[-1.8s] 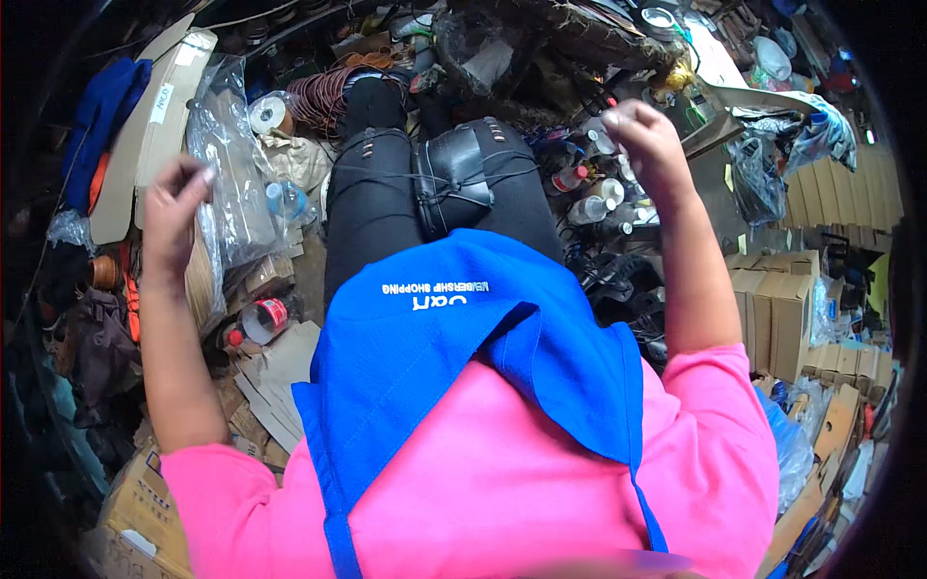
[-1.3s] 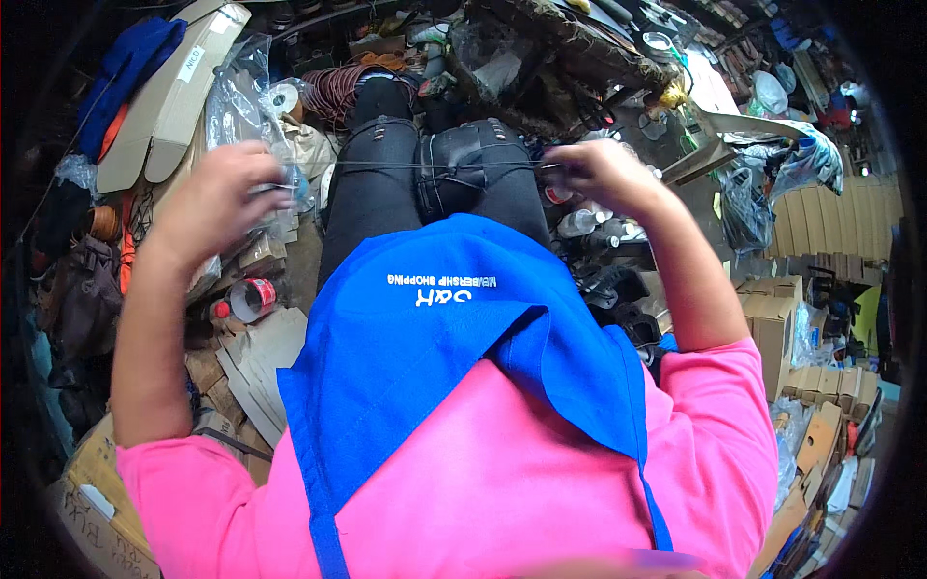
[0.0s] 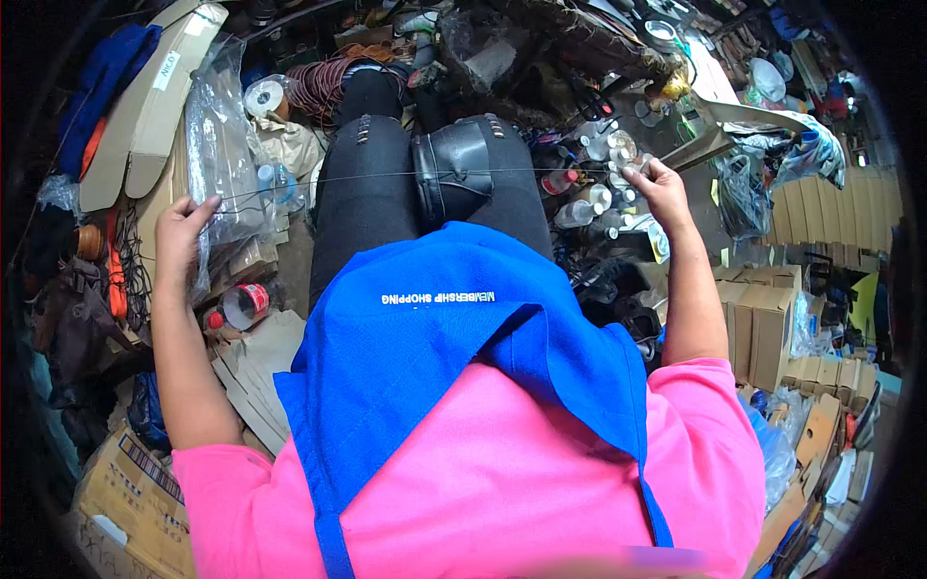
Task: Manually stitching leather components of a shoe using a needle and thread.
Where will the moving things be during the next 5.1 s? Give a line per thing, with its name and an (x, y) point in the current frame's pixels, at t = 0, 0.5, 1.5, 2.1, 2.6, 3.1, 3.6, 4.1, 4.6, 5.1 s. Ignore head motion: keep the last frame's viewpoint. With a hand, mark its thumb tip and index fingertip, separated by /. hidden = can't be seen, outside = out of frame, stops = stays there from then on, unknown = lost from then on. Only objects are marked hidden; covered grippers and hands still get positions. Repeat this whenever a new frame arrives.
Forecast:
black stitching thread: (442, 174) (439, 175) (466, 177) (461, 182) (456, 183) (456, 183) (443, 184) (452, 188) stops
left hand: (214, 197)/(191, 225) (171, 207)/(172, 224) (435, 166)/(457, 109) (435, 169)/(461, 124) (434, 170)/(461, 123) (448, 167)/(456, 122) (395, 142)/(421, 122) (416, 171)/(428, 162) (421, 177)/(439, 171) (415, 175)/(431, 168)
right hand: (622, 168)/(637, 182) (618, 178)/(624, 192) (524, 168)/(515, 154) (499, 184)/(496, 170) (494, 183)/(489, 174) (485, 182)/(483, 174) (491, 203)/(480, 185) (507, 180)/(481, 170) (494, 187)/(478, 176) (491, 188)/(477, 174)

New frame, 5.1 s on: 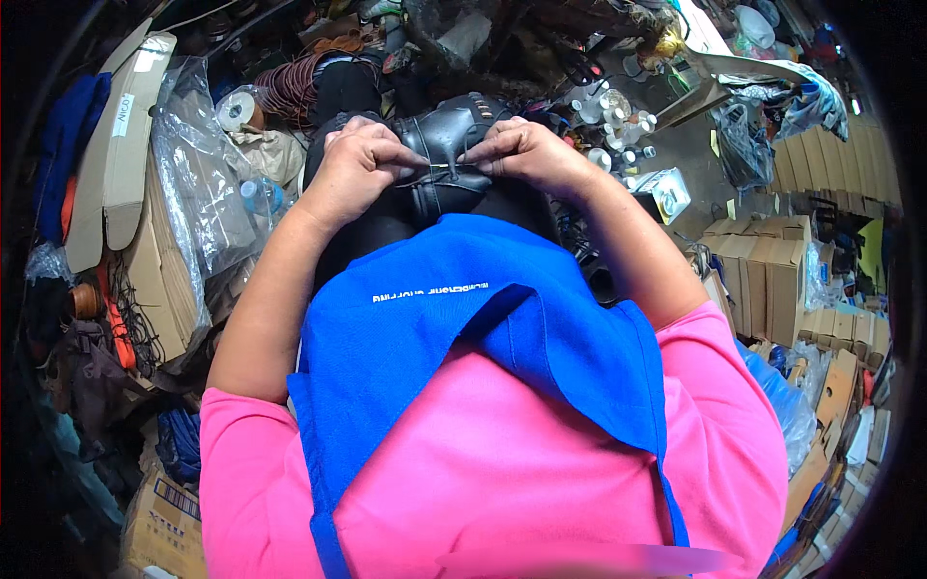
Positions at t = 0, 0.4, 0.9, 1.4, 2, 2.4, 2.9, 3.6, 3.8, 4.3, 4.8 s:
black stitching thread: (446, 181) (445, 182) (444, 179) (443, 170) (433, 177) (421, 179) (428, 178) (434, 166) (434, 167) (446, 168) (449, 170)
steel sewing needle: (437, 165) (435, 169) (448, 170) hidden hidden hidden hidden hidden hidden hidden (474, 160)
left hand: (401, 172)/(417, 162) (411, 177)/(418, 161) (424, 174)/(422, 163) (405, 168)/(413, 160) (138, 172)/(146, 158) (238, 248)/(237, 243) (44, 282)/(36, 274) (243, 203)/(219, 234) (222, 216)/(199, 245) (330, 156)/(320, 106) (417, 159)/(422, 109)
right hand: (485, 173)/(468, 160) (477, 182)/(464, 160) (455, 176)/(462, 163) (476, 167)/(475, 161) (572, 68)/(562, 71) (519, 184)/(516, 170) (728, 205)/(732, 189) (597, 147)/(622, 163) (604, 154)/(629, 171) (570, 159)/(559, 140) (494, 165)/(490, 154)

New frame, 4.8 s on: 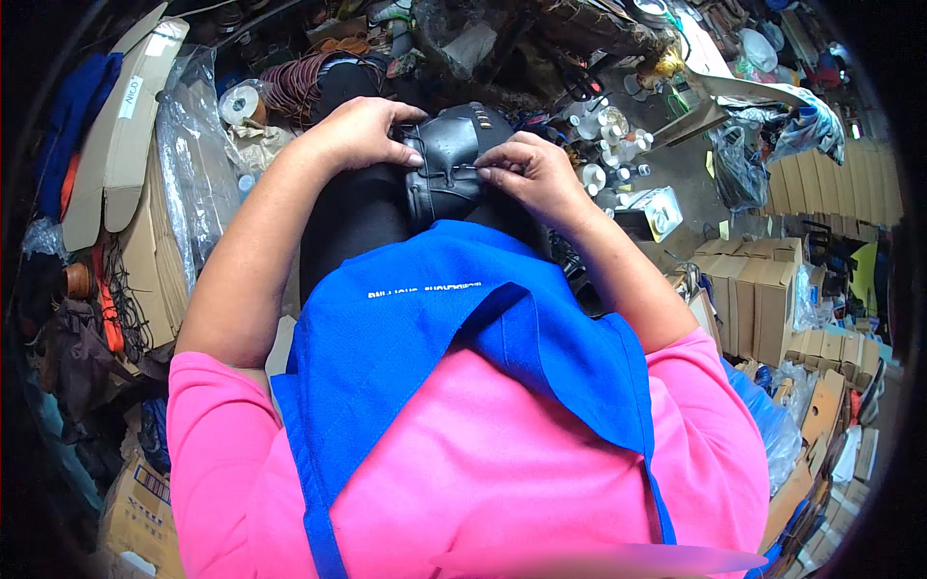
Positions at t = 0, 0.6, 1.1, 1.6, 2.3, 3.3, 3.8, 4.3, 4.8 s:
left hand: (414, 164)/(422, 115) (408, 162)/(419, 115) (416, 163)/(426, 115) (341, 129)/(364, 100) (400, 170)/(410, 164) (403, 179)/(418, 167) (411, 174)/(429, 162) (404, 174)/(423, 163) (400, 173)/(420, 160)
right hand: (489, 174)/(486, 163) (489, 170)/(485, 160) (475, 173)/(466, 162) (479, 185)/(468, 171) (483, 169)/(465, 163) (479, 180)/(463, 167) (477, 177)/(460, 163) (492, 163)/(491, 153) (493, 184)/(490, 169)

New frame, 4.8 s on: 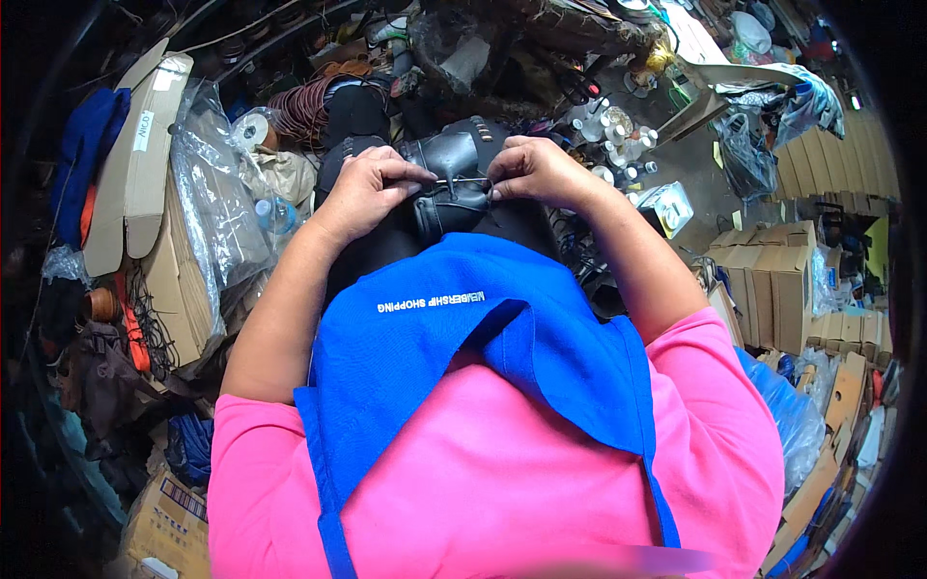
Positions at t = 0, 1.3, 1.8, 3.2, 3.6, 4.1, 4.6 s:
black stitching thread: (449, 188) (449, 187) (451, 198) (444, 202) (431, 194) (424, 204) (436, 207)
left hand: (409, 191)/(426, 177) (428, 187)/(432, 176) (421, 199)/(427, 186) (397, 207)/(406, 203) (246, 214)/(243, 208) (275, 254)/(267, 249) (116, 248)/(106, 226)
right hand: (499, 194)/(494, 180) (489, 161)/(482, 148) (475, 192)/(464, 172) (492, 195)/(485, 190) (590, 129)/(585, 125) (555, 182)/(549, 166) (722, 179)/(723, 160)

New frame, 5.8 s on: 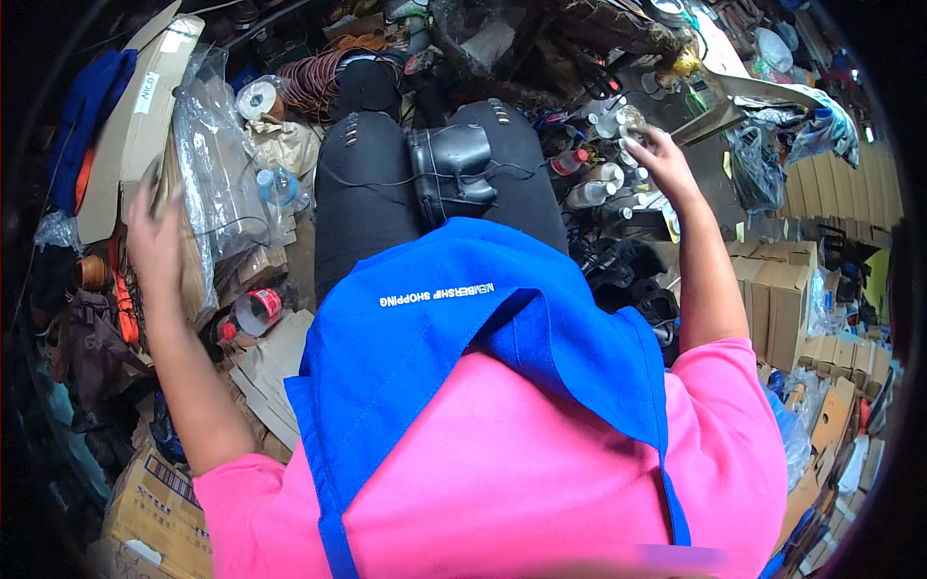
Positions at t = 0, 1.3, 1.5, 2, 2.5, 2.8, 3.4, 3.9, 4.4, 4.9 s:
black leather shoe: (453, 171) (466, 164) (467, 164) (470, 163) (464, 166) stops
black stitching thread: (439, 175) (459, 173) stops
left hand: (190, 182)/(174, 162) (440, 161)/(456, 119) (442, 160)/(457, 118) (446, 160)/(452, 121) (433, 154)/(449, 120) (412, 176)/(431, 155) (423, 175)/(429, 169) stops
right hand: (615, 138)/(617, 130) (507, 178)/(507, 168) (502, 180)/(500, 172) (504, 177)/(491, 165) (492, 186)/(486, 171) (506, 186)/(481, 171) (501, 172)/(482, 166) stops

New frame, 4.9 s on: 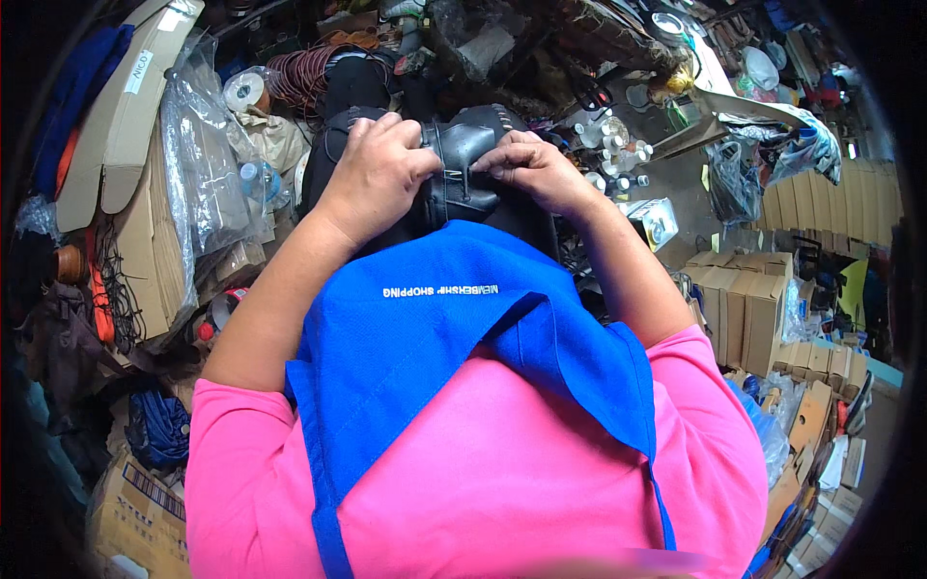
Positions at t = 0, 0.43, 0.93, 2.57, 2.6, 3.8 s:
black stitching thread: (453, 182) (453, 182) (451, 180) (446, 171) (445, 171) (423, 154)
left hand: (422, 171)/(433, 168) (413, 175)/(434, 170) (427, 179)/(435, 169) (207, 162)/(208, 162) (206, 149)/(209, 147) unknown
right hand: (494, 177)/(479, 167) (492, 182)/(476, 166) (482, 182)/(468, 167) (606, 124)/(596, 123) (602, 110)/(590, 109) (738, 224)/(741, 212)

